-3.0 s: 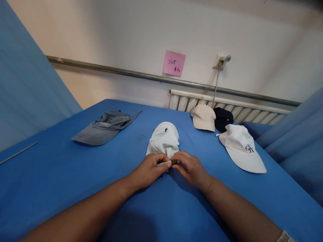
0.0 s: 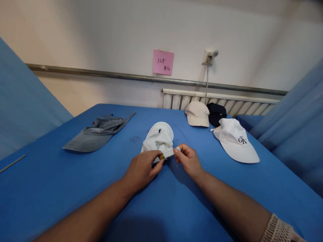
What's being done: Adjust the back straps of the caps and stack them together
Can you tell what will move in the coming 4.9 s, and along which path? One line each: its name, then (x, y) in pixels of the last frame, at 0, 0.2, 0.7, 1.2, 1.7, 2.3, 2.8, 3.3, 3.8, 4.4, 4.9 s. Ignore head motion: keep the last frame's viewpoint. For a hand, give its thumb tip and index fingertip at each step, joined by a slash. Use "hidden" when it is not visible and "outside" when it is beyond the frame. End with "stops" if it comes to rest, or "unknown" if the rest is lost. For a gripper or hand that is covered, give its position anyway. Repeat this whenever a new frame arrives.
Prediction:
left hand: (163, 161)/(164, 160) (161, 159)/(164, 156) (163, 164)/(167, 154) (153, 159)/(152, 160) (160, 158)/(164, 149) (161, 158)/(163, 153) (166, 164)/(164, 160) (164, 163)/(166, 157) (164, 163)/(164, 161) (163, 163)/(166, 156) (164, 166)/(166, 160)
right hand: (173, 149)/(175, 157) (174, 152)/(174, 149) (170, 159)/(163, 152) (174, 154)/(169, 149) (170, 156)/(168, 154) (175, 155)/(172, 149) (171, 159)/(168, 161) (169, 161)/(167, 162) (173, 160)/(169, 158) (168, 164)/(165, 158) (172, 158)/(168, 158)

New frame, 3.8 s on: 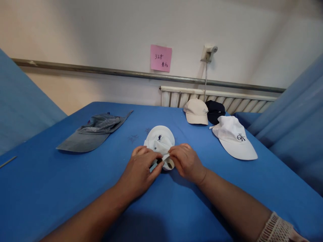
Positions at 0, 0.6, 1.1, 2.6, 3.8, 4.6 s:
right hand: (172, 159)/(168, 157) (168, 163)/(164, 157) (171, 157)/(167, 157) (171, 156)/(169, 159) (171, 168)/(172, 154) (169, 168)/(167, 164)

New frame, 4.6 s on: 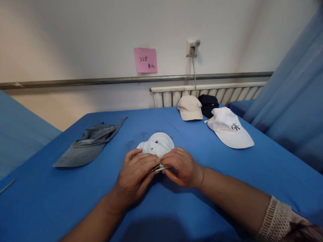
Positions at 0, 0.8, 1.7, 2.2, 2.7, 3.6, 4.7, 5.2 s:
pale blue baseball cap: (156, 148) (156, 148) (154, 152) (146, 147) (151, 123) (150, 133) (154, 130) (155, 131)
left hand: (154, 170)/(161, 164) (154, 168)/(160, 165) (149, 179)/(146, 172) (147, 150)/(148, 149) (140, 127)/(142, 125) (143, 141)/(142, 144) (151, 143)/(151, 144) (153, 142)/(154, 145)
right hand: (164, 171)/(161, 167) (165, 168)/(163, 169) (168, 160)/(164, 163) (160, 156)/(150, 148) (161, 126)/(152, 120) (176, 131)/(172, 122) (163, 142)/(163, 146) (162, 143)/(160, 144)

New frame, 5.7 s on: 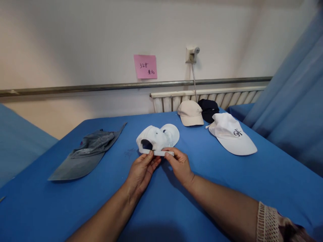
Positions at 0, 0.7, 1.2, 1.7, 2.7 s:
left hand: (155, 151)/(155, 154) (155, 150)/(154, 155) (155, 152)/(154, 153) (162, 162)/(159, 154) (158, 155)/(156, 157)
right hand: (166, 154)/(162, 152) (164, 157)/(160, 157) (166, 152)/(163, 158) (167, 152)/(165, 160) (165, 154)/(164, 149)

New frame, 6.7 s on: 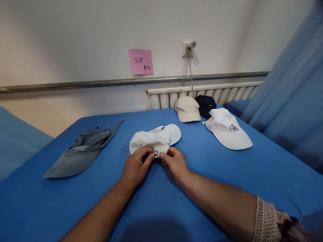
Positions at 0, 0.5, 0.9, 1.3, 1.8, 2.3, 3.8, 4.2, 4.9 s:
left hand: (155, 154)/(156, 154) (155, 154)/(155, 153) (156, 155)/(157, 154) (156, 156)/(157, 156) (154, 154)/(154, 153) (153, 154)/(154, 152) (156, 158)/(160, 156) (160, 158)/(159, 155) (147, 145)/(145, 143)

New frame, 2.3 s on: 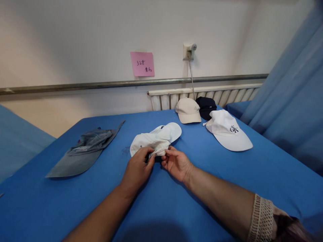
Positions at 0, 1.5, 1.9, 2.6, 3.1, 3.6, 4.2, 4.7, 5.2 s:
pale blue baseball cap: (154, 139) (156, 140) (156, 141) (159, 143) (167, 142) (159, 147) (155, 151) (150, 153) (146, 156)
left hand: (155, 155)/(155, 152) (158, 159)/(161, 156) (161, 159)/(161, 156) (148, 146)/(147, 144) (153, 151)/(154, 151) (140, 147)/(146, 141) (139, 150)/(146, 141) (139, 146)/(145, 144) unknown
right hand: (164, 151)/(166, 148) (164, 149)/(165, 149) (163, 149)/(163, 148) (165, 151)/(165, 143) (173, 140)/(166, 136) (174, 143)/(171, 141) (171, 151)/(167, 145) (173, 146)/(171, 142) (175, 144)/(174, 140)

